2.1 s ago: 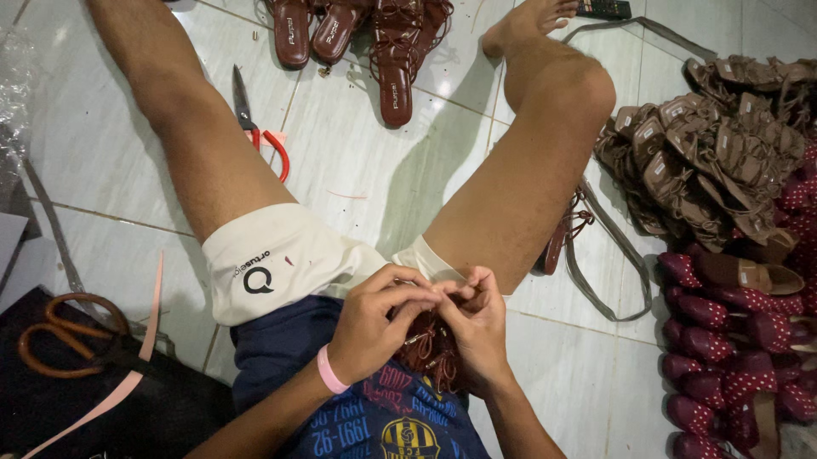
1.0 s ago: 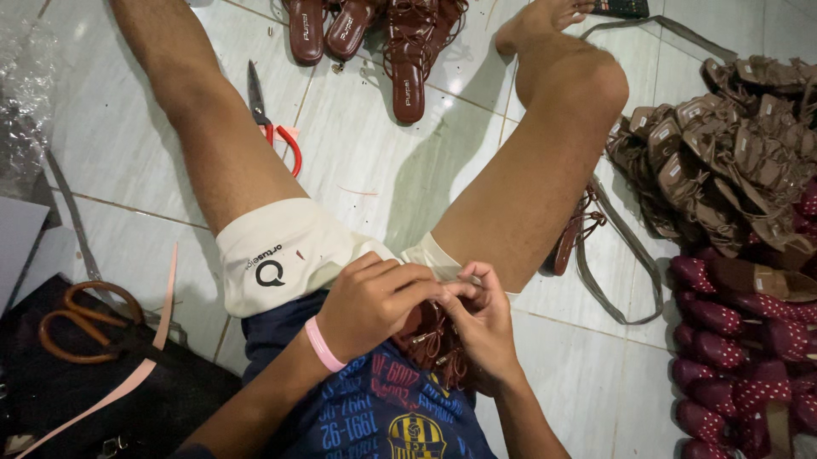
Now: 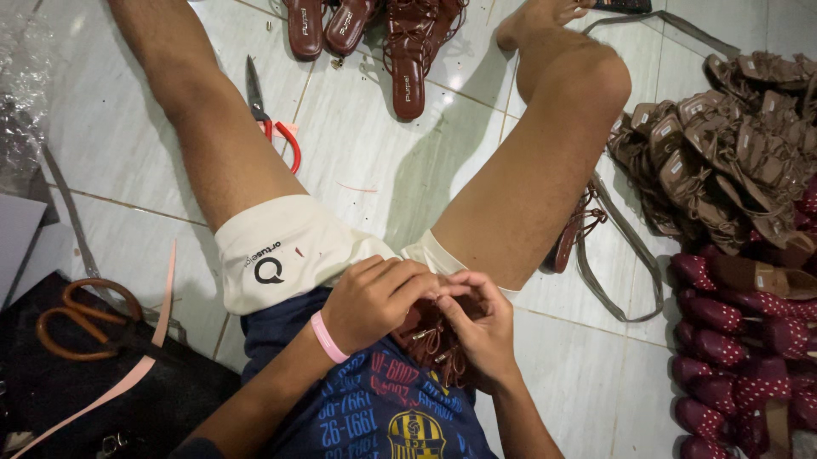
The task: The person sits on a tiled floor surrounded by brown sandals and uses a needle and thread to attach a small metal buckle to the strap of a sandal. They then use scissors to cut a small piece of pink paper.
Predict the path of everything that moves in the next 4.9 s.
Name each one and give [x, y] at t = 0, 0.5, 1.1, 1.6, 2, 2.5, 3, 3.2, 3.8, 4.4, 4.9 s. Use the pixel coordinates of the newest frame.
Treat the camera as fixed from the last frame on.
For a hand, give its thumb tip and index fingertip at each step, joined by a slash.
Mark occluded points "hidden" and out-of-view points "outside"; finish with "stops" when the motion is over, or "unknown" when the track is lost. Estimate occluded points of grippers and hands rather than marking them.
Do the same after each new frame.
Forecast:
brown strappy sandal: [431, 337] [429, 337] [436, 337] [432, 341] [434, 343] [435, 346] [445, 350] [450, 353] [466, 329] [468, 331] [453, 328]
left hand: [422, 295]/[428, 284] [428, 291]/[427, 285] [430, 309]/[423, 294] [431, 316]/[429, 291] [433, 312]/[440, 296] [434, 317]/[446, 301] [430, 312]/[443, 302] [442, 307]/[455, 300] [449, 291]/[460, 277] [441, 297]/[448, 286] [432, 296]/[440, 289]
right hand: [442, 297]/[448, 279] [444, 297]/[448, 292] [460, 296]/[458, 294] [445, 309]/[441, 306] [450, 311]/[446, 308] [448, 315]/[444, 311] [457, 314]/[458, 314] [468, 312]/[472, 308] [478, 290]/[481, 285] [466, 296]/[461, 298] [451, 297]/[443, 298]

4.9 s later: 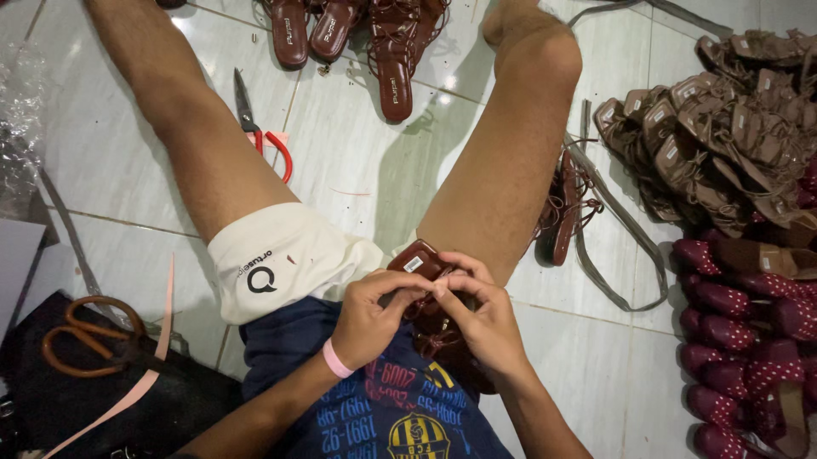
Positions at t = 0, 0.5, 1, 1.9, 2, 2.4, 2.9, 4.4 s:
left hand: [420, 290]/[427, 283] [412, 294]/[416, 291] [413, 297]/[417, 294] [416, 303]/[418, 297] [417, 305]/[420, 296] [419, 308]/[422, 297] stops
right hand: [439, 290]/[432, 292] [425, 296]/[422, 297] [429, 298]/[425, 295] [430, 305]/[428, 302] [430, 306]/[428, 302] [435, 309]/[433, 303] [438, 311]/[438, 306] [444, 304]/[445, 295]

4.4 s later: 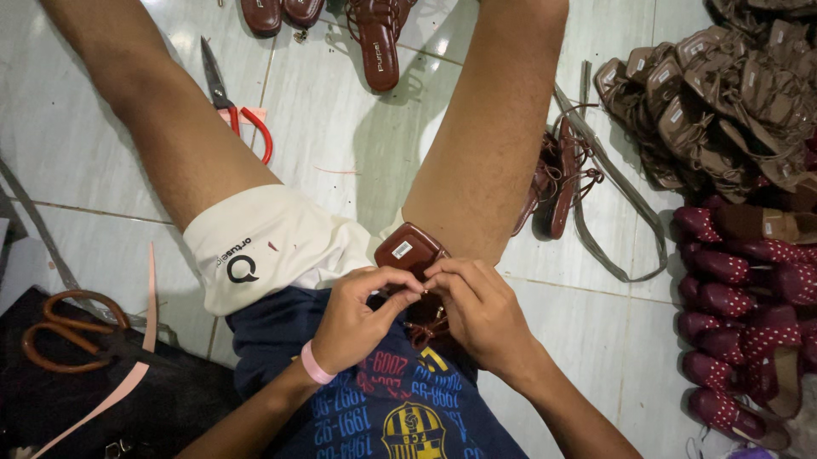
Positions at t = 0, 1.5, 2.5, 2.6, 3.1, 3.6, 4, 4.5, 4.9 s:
left hand: [414, 296]/[416, 287] [413, 302]/[418, 294] [417, 285]/[429, 273] [410, 283]/[421, 277] [418, 282]/[424, 281] [421, 293]/[421, 287] [421, 289]/[419, 285] [424, 284]/[423, 287] [429, 290]/[429, 289]
right hand: [437, 289]/[438, 280] [432, 297]/[433, 292] [451, 273]/[452, 270] [452, 274]/[453, 271] [449, 275]/[450, 270] stops

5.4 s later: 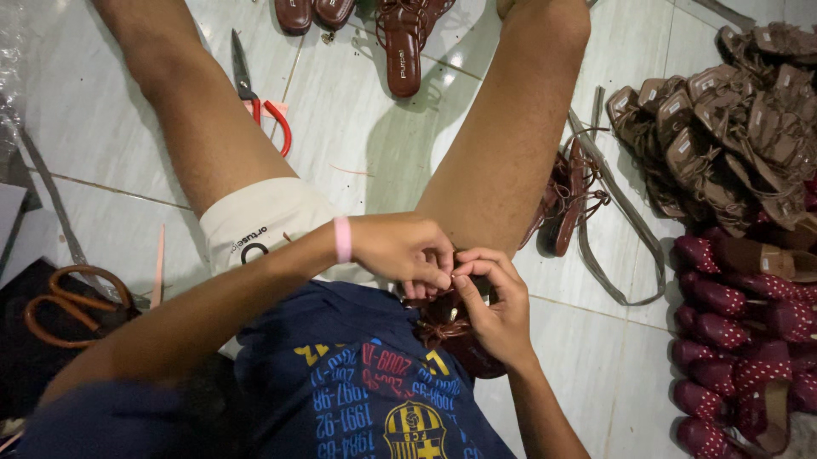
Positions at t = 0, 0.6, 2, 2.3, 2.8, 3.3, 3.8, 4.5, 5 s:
left hand: [445, 283]/[439, 286] [437, 278]/[443, 263] [420, 323]/[417, 313] [425, 337]/[420, 322] [424, 338]/[420, 294] [418, 331]/[423, 303] [418, 334]/[424, 311] [412, 338]/[421, 319] [433, 304]/[437, 282]
right hand: [457, 278]/[459, 273] [451, 278]/[452, 277] [437, 324]/[439, 313] [439, 322]/[440, 312] [448, 322]/[443, 314] [451, 324]/[449, 314] [473, 325]/[484, 324] [479, 335]/[481, 323] [476, 257]/[480, 247]

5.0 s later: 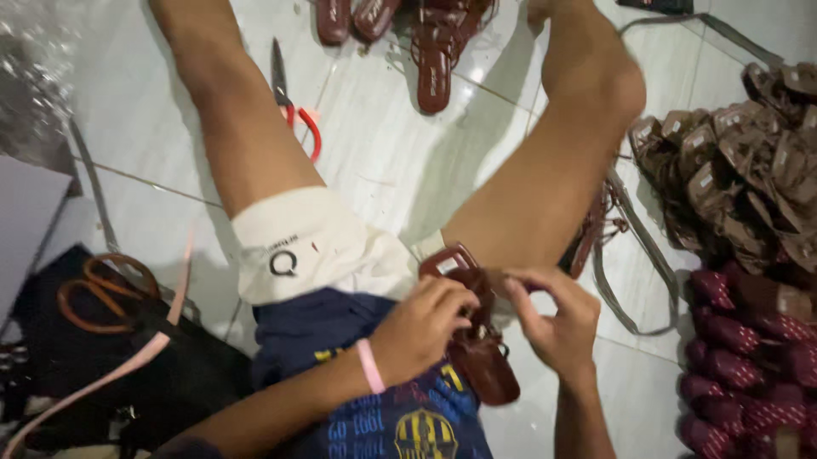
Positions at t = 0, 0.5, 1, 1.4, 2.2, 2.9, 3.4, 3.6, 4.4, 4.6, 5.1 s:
brown strappy sandal: [470, 326] [468, 289] [465, 263] [465, 259] [458, 262] [454, 263] [466, 265] [475, 269] [496, 333] stops
left hand: [464, 322]/[472, 302] [464, 286]/[467, 264] [472, 265]/[467, 245] [471, 269]/[465, 246] [471, 270]/[465, 248] [463, 268]/[458, 246] [473, 285]/[469, 252] [480, 295]/[477, 262] [487, 373]/[495, 351] [486, 375]/[496, 352] [498, 366]/[475, 354]
right hand: [511, 280]/[516, 271] [468, 177]/[471, 167] [464, 204]/[466, 197] [463, 202]/[464, 201] [392, 195]/[382, 185] [383, 199]/[382, 193] [462, 188]/[457, 179] [510, 237]/[508, 228] [509, 371]/[513, 370] [509, 373]/[514, 372] [505, 370]/[512, 363]

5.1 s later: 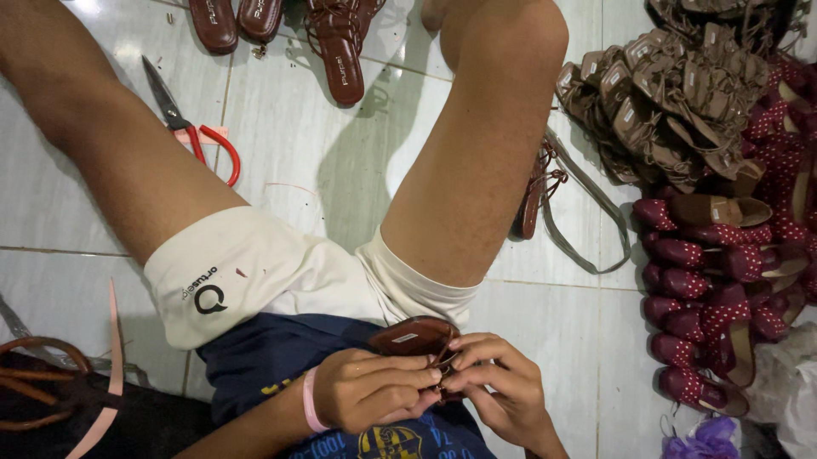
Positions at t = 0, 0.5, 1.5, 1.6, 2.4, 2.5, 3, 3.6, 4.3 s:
brown strappy sandal: [431, 352] [431, 354] [421, 349] [421, 349] [422, 346] [422, 346] [423, 346] [420, 345] [417, 342]
left hand: [434, 395]/[408, 392] [432, 397]/[408, 397] [421, 399]/[409, 390] [420, 396]/[413, 386] [418, 399]/[412, 389] [417, 398]/[412, 387] [423, 397]/[415, 389] [418, 395]/[414, 384] [421, 384]/[415, 372]
right hand: [449, 383]/[452, 380] [450, 380]/[455, 378] [442, 387]/[443, 384] [442, 386]/[442, 378] [442, 387]/[450, 379] [442, 385]/[449, 380] [441, 382]/[450, 381] [442, 379]/[449, 377] [444, 363]/[443, 361]

